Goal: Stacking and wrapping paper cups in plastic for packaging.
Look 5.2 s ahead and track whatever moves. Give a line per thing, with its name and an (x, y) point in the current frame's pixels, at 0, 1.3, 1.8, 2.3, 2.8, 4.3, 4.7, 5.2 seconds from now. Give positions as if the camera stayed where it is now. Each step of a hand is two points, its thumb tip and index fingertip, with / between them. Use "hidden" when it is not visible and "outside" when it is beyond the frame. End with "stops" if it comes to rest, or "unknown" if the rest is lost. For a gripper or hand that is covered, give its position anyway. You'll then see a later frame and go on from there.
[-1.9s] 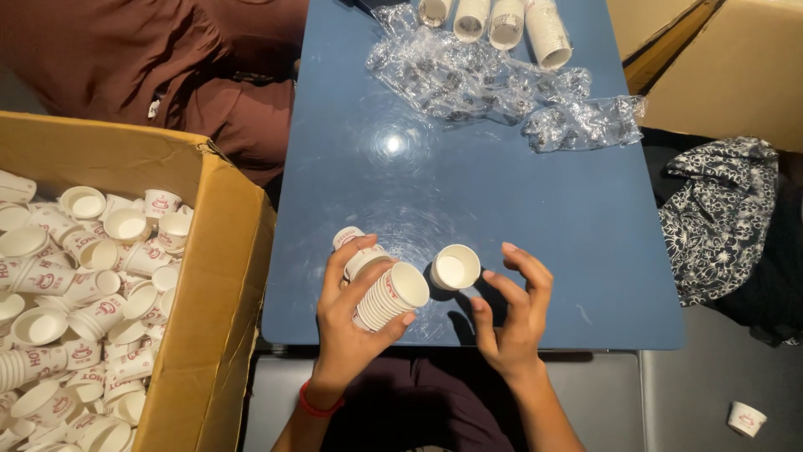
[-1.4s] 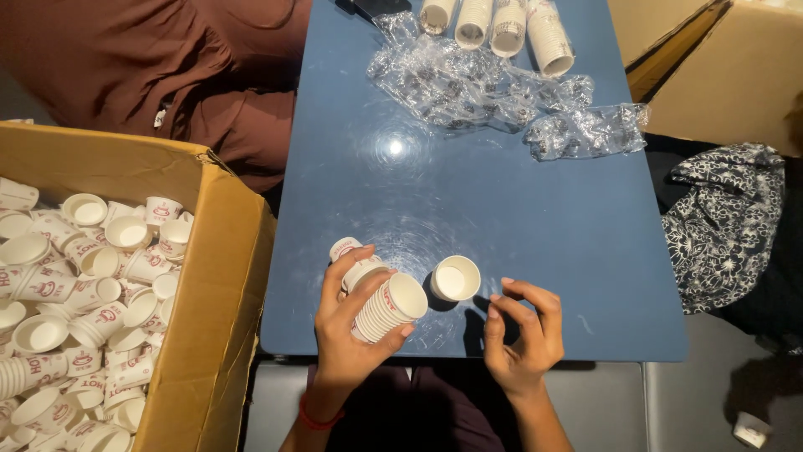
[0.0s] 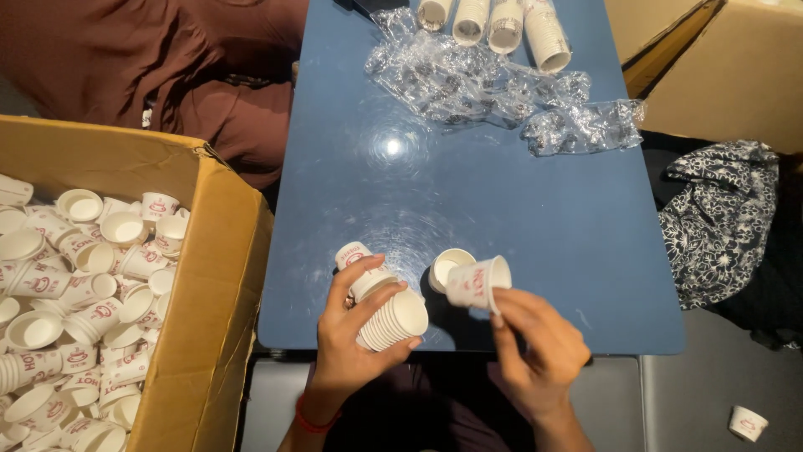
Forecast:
stack of nested paper cups: (384, 308) (372, 322) (372, 304) (396, 327) (390, 316) (388, 323) (382, 314) (386, 321)
white printed paper cup: (478, 282) (463, 270) hidden hidden hidden hidden hidden hidden
white printed paper cup: hidden (413, 343) (468, 264) (453, 288) (453, 288) hidden hidden hidden
white printed paper cup: hidden hidden hidden hidden (509, 294) (446, 296) hidden hidden
white printed paper cup: hidden hidden hidden hidden hidden (487, 298) (454, 291) (453, 290)
left hand: (419, 337)/(400, 286) (357, 358)/(385, 302) (376, 327)/(387, 278) (413, 366)/(415, 310) (411, 350)/(409, 300) (406, 359)/(408, 308) (402, 340)/(400, 293) (401, 353)/(405, 300)
right hand: (490, 313)/(489, 302) (410, 369)/(426, 321) (493, 290)/(474, 272) (418, 384)/(416, 356) (517, 328)/(517, 315) (504, 316)/(506, 315) (460, 317)/(452, 299) (403, 362)/(400, 345)

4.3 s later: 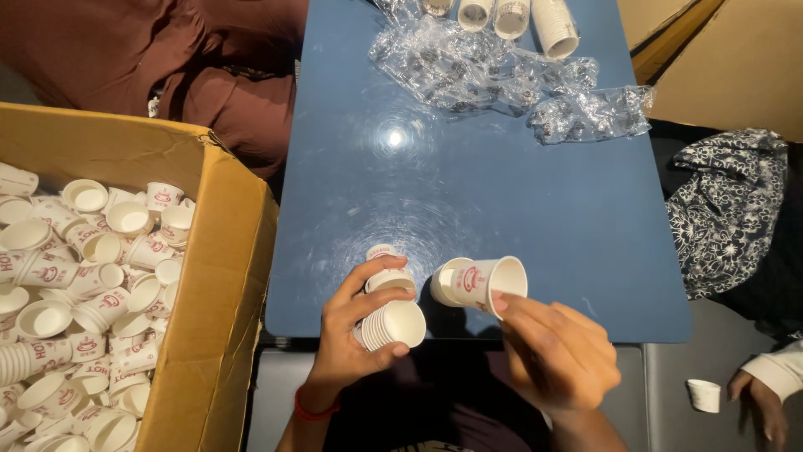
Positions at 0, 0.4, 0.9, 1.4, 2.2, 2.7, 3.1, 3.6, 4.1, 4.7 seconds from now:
white printed paper cup: (489, 284) (457, 278) (455, 278) (455, 278) hidden hidden hidden hidden hidden hidden
white printed paper cup: hidden hidden hidden (415, 320) (443, 276) (443, 276) hidden hidden hidden hidden
white printed paper cup: hidden hidden hidden hidden hidden (488, 267) (442, 265) (440, 271) (440, 271) hidden
white printed paper cup: hidden hidden hidden hidden hidden hidden hidden hidden (467, 258) (447, 263)
left hand: (409, 346)/(411, 296) (405, 327)/(403, 282) (404, 340)/(407, 288) (404, 345)/(408, 293) (393, 341)/(401, 283) (396, 337)/(402, 291) (394, 336)/(402, 288) (403, 343)/(404, 289) (395, 335)/(402, 286) (399, 348)/(405, 285)
right hand: (506, 302)/(509, 299) (462, 304)/(455, 286) (406, 350)/(402, 332) (425, 344)/(426, 337) (416, 353)/(412, 329) (528, 281)/(514, 284) (464, 288)/(450, 273) (410, 352)/(399, 342) (489, 274)/(485, 264) (403, 352)/(397, 336)

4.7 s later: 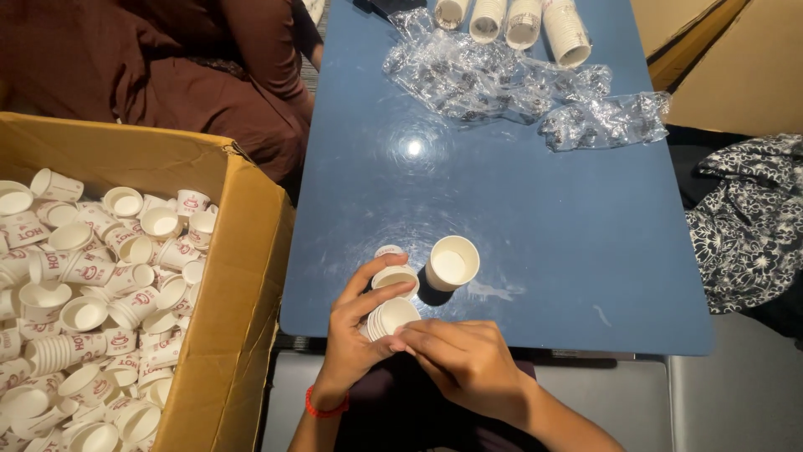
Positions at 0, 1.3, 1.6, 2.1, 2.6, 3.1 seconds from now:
stack of nested paper cups: (393, 306) (386, 308) (383, 308) (386, 308) (389, 317) (357, 326)
white printed paper cup: hidden (401, 315) (420, 315) (455, 261) stops
left hand: (405, 344)/(413, 285) (404, 333)/(409, 284) (401, 337)/(410, 288) (401, 330)/(409, 283) (399, 337)/(411, 295) (349, 328)/(372, 277)
right hand: (410, 349)/(403, 333) (437, 329)/(430, 316) (434, 342)/(434, 330) (470, 288)/(454, 267) (412, 325)/(396, 305) (436, 319)/(417, 309)

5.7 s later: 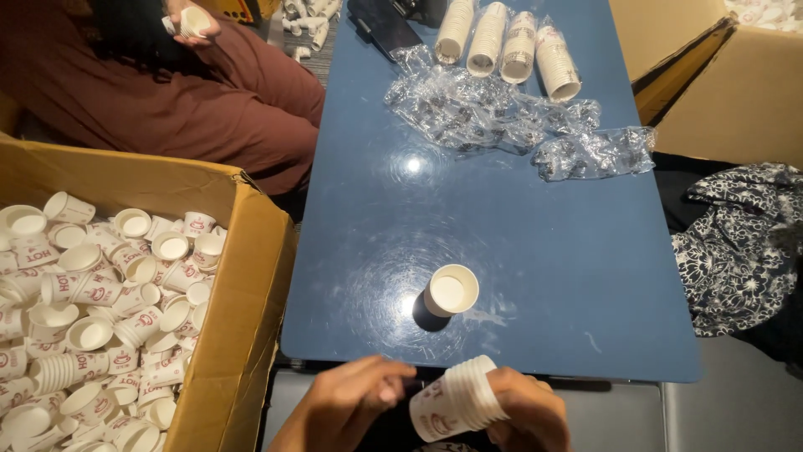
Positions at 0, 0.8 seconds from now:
left hand: (391, 416)/(403, 390) (388, 319)/(396, 295)

